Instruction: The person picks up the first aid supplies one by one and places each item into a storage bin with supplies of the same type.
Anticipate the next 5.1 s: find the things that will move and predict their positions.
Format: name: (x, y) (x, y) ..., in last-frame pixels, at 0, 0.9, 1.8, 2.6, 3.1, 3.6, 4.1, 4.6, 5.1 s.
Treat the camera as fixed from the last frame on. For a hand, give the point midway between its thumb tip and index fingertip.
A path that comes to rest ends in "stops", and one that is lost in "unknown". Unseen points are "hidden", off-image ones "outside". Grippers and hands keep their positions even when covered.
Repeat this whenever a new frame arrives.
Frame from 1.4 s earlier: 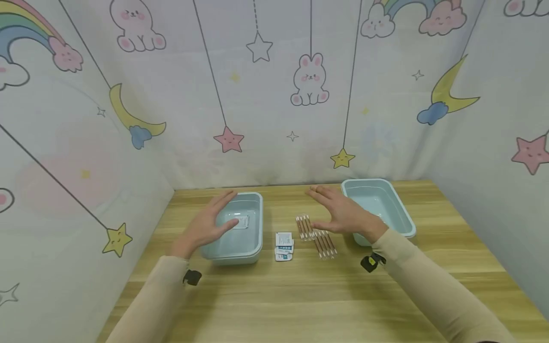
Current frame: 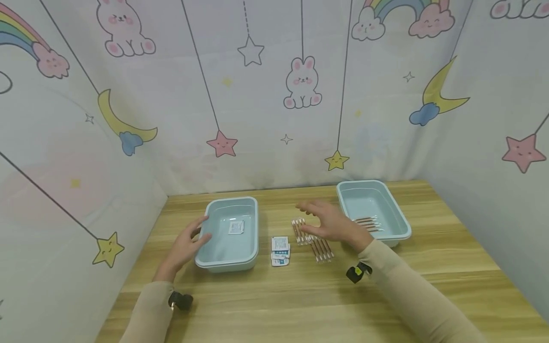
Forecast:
right hand: (292, 217) (291, 225) (285, 230) (276, 241) (274, 239) (273, 241) (273, 243) stops

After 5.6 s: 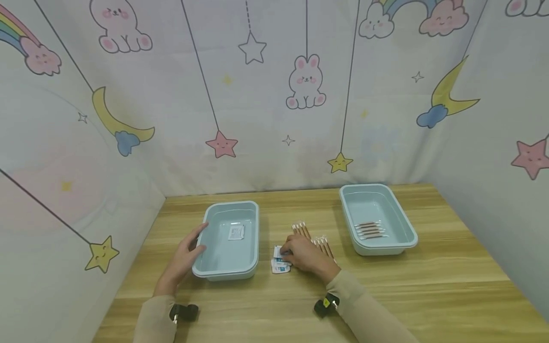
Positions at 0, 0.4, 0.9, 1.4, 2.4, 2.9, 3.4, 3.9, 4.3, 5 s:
white alcohol wipe packet: (278, 252) (279, 251) (280, 250) (278, 244) (285, 227) (293, 218) (301, 209) (313, 202) (316, 200) (301, 194)
right hand: (277, 255) (278, 252) (280, 252) (277, 247) (284, 231) (291, 222) (299, 215) (311, 208) (314, 206) (300, 200)

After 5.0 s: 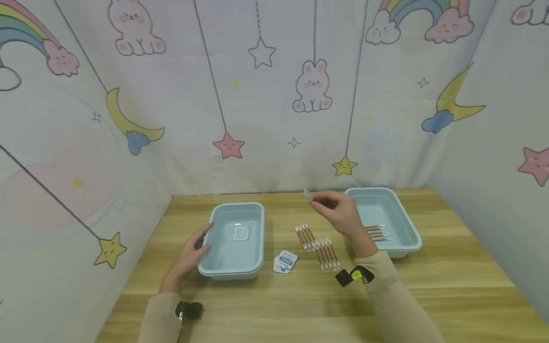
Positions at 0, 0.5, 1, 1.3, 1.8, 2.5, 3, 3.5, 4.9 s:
white alcohol wipe packet: (307, 195) (295, 194) (283, 195) (277, 196) (270, 200) (255, 203) (247, 209) (241, 217) (234, 229)
right hand: (306, 201) (293, 199) (281, 201) (277, 202) (270, 206) (256, 209) (248, 215) (243, 222) (235, 234)

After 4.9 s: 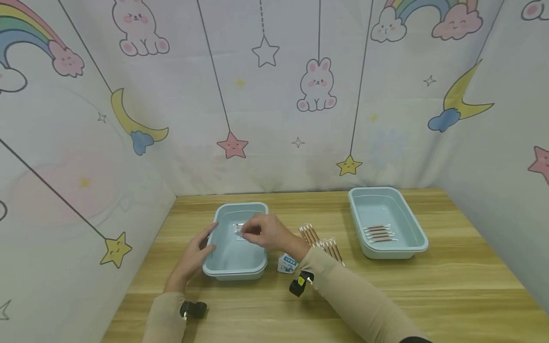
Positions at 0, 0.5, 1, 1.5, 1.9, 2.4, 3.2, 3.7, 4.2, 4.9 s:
white alcohol wipe packet: (238, 230) (239, 233) (240, 234) (240, 235) (250, 254) stops
right hand: (239, 234) (239, 236) (238, 238) (238, 239) (240, 239) (242, 239) (247, 236) (253, 233) (259, 231) (267, 228)

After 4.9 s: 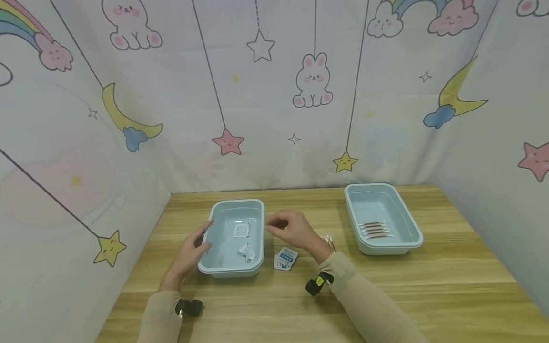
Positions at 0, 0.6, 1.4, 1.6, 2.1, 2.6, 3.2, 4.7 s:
right hand: (263, 226) (267, 227) (272, 231) (275, 234) (279, 236) (279, 238) (279, 239) (277, 244)

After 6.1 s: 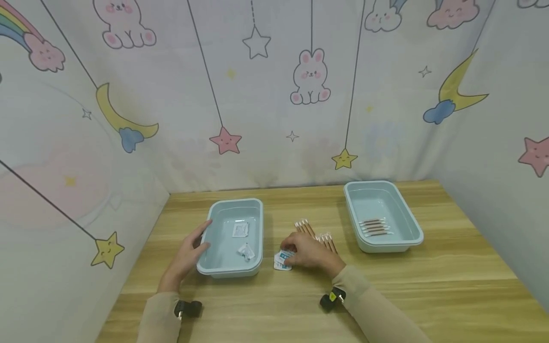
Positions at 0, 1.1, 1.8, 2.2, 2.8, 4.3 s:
right hand: (278, 255) (279, 254) (281, 256) (281, 256) (280, 252) (283, 242)

